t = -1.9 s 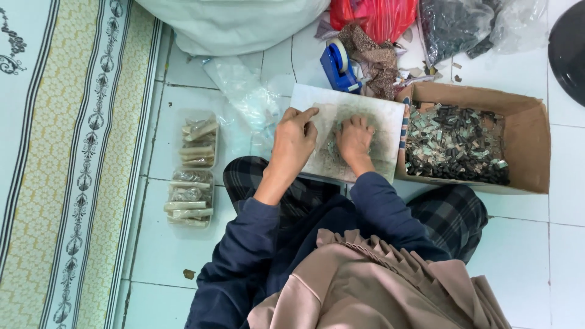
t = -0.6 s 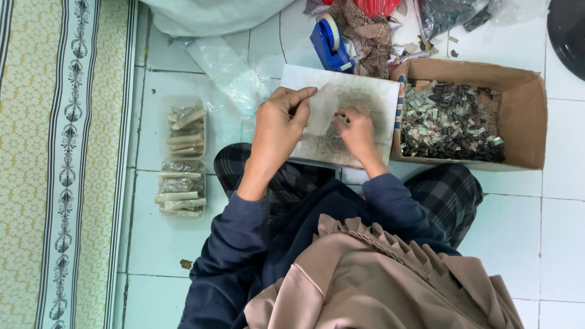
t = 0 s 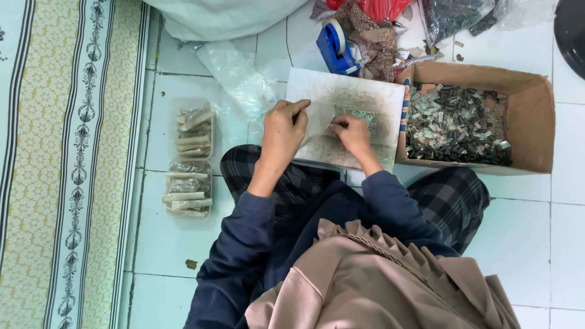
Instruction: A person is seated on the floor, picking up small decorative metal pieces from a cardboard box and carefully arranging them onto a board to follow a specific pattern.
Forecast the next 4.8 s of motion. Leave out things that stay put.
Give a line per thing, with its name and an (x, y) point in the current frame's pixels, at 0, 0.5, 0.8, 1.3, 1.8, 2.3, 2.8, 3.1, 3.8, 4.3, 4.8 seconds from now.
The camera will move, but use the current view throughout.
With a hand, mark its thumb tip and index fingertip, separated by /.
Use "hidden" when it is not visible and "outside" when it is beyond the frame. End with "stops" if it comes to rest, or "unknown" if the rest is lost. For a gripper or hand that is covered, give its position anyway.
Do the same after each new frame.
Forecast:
small clear plastic bag: (319, 119) (325, 113) (330, 110) (331, 113) (335, 111) (334, 118) (332, 118) (335, 114) (327, 116) (325, 116) (324, 110)
bunch of small metal pieces: (358, 118) (358, 118) (358, 118) (358, 118) (358, 118) (361, 117) (363, 114) (362, 115) (361, 116) (369, 97) (367, 113)
left hand: (300, 110)/(308, 100) (304, 108)/(311, 97) (308, 102)/(317, 87) (312, 107)/(320, 94) (313, 106)/(322, 95) (316, 106)/(324, 96) (315, 109)/(323, 97) (314, 104)/(322, 94) (307, 105)/(315, 93) (307, 106)/(315, 96) (302, 104)/(311, 93)
right hand: (333, 126)/(335, 122) (341, 108)/(344, 103) (343, 130)/(348, 124) (344, 140)/(348, 138) (355, 101)/(356, 97) (345, 124)/(350, 121) (353, 115)/(359, 100) (351, 97)/(361, 79) (352, 119)/(359, 113) (360, 103)/(369, 84) (369, 97)/(371, 88)

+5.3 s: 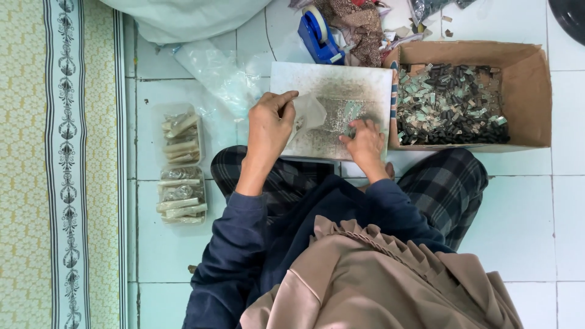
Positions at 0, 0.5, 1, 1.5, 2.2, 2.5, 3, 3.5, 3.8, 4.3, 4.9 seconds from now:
small clear plastic bag: (308, 112) (309, 117) (311, 114) (316, 109) (319, 114) (321, 111) (321, 112) (320, 105) (318, 110) (319, 111) (326, 113)
bunch of small metal pieces: (352, 111) (347, 135) (350, 125) (354, 114) (354, 114) (354, 114) (354, 113) (354, 112) (351, 113) (356, 112) (355, 118)
left hand: (285, 104)/(294, 92) (287, 106)/(296, 94) (289, 103)/(297, 91) (293, 102)/(303, 90) (296, 106)/(304, 93) (296, 104)/(305, 91) (299, 105)/(307, 94) (293, 98)/(304, 84) (294, 101)/(303, 87) (295, 101)/(304, 88) (301, 102)/(311, 90)
right hand: (340, 138)/(350, 128) (339, 136)/(347, 131) (329, 102)/(334, 96) (351, 134)/(361, 125) (354, 133)/(357, 124) (357, 135)/(359, 123) (343, 109)/(344, 100) (350, 117)/(359, 104) (350, 118)/(359, 108) (359, 118)/(354, 110) (356, 124)/(355, 115)

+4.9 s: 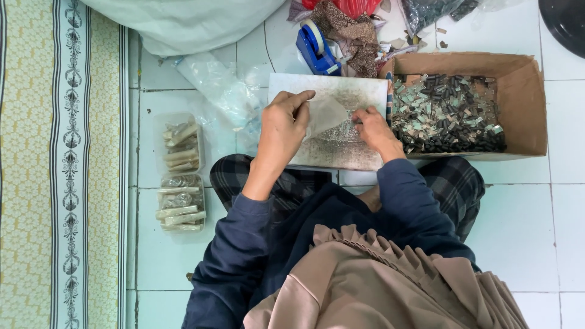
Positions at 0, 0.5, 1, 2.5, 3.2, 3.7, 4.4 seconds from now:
small clear plastic bag: (324, 115) (323, 118) (323, 123) (323, 117) (318, 112) (308, 107) (319, 136)
left hand: (300, 105)/(310, 94) (300, 111)/(309, 101) (301, 113)/(309, 102) (299, 104)/(309, 92) (297, 103)/(304, 94) (300, 94)/(303, 79) (286, 144)/(288, 121)
right hand: (356, 128)/(355, 119) (357, 130)/(358, 121) (359, 135)/(359, 124) (353, 132)/(353, 123) (351, 104)/(333, 95) (319, 117)/(322, 114) (335, 152)/(327, 148)

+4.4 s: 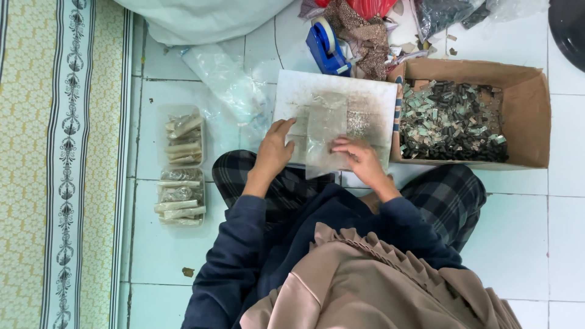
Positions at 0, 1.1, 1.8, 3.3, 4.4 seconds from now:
small clear plastic bag: (325, 133) (333, 134) (334, 123) stops
left hand: (291, 140)/(295, 116) (317, 150)/(317, 133) (337, 162)/(336, 137) (324, 135)/(328, 129) (317, 130)/(321, 127)
right hand: (340, 150)/(333, 146) (343, 146)/(349, 133) (343, 141)/(338, 134) (344, 134)/(344, 130) (345, 134)/(350, 128)

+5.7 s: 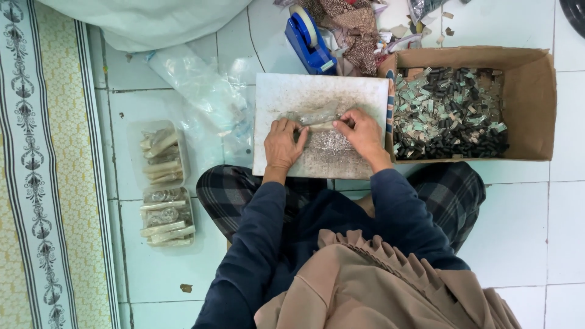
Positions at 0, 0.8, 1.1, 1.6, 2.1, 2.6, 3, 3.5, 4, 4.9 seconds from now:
small clear plastic bag: (320, 122) (320, 124) (320, 125) (321, 124) (322, 125) (319, 125) (311, 126) (307, 123) (313, 120) (289, 135)
strip of clear tape: hidden (328, 75) (330, 76) (336, 76) (336, 93) (337, 114) (312, 129) (308, 128) hidden hidden
left hand: (309, 128)/(298, 131) (308, 128)/(297, 132) (309, 128)/(298, 132) (308, 128)/(299, 131) (308, 129)/(298, 132) (308, 127)/(297, 131) (306, 127)/(295, 132) (305, 127)/(295, 130) (308, 127)/(295, 129) (281, 142)/(268, 123)
right hand: (335, 125)/(343, 121) (331, 67)/(331, 64) (330, 71)/(331, 69) (334, 76)/(339, 77) (349, 80)/(352, 83) (335, 107)/(337, 105) (314, 130)/(314, 129) (311, 127)/(313, 126) (316, 121)/(329, 108) (302, 123)/(306, 121)

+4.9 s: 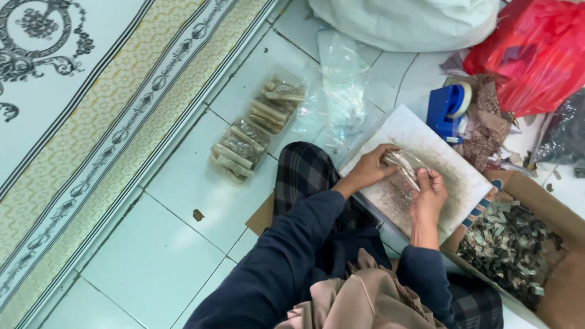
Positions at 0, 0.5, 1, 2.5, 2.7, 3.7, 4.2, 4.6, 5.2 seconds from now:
small clear plastic bag: (404, 168) (287, 108) (283, 90) stops
brown patterned cloth: (483, 123) (483, 123) (483, 123) outside (463, 220) (437, 207) (451, 244) (460, 255) (523, 164)
left hand: (398, 168)/(397, 147) (278, 115)/(272, 97) (315, 119)/(323, 102) (447, 179)/(439, 176) (437, 195)/(447, 208) (452, 201)/(420, 192) (435, 219)/(442, 222) (459, 242)/(445, 248) (550, 140)/(553, 144)
right hand: (423, 168)/(427, 169) (297, 123)/(304, 104) (361, 137)/(364, 123) outside (521, 270)/(503, 253) (436, 258)/(453, 232) (440, 268)/(453, 242) (510, 264)/(496, 229) (476, 244)/(478, 229)

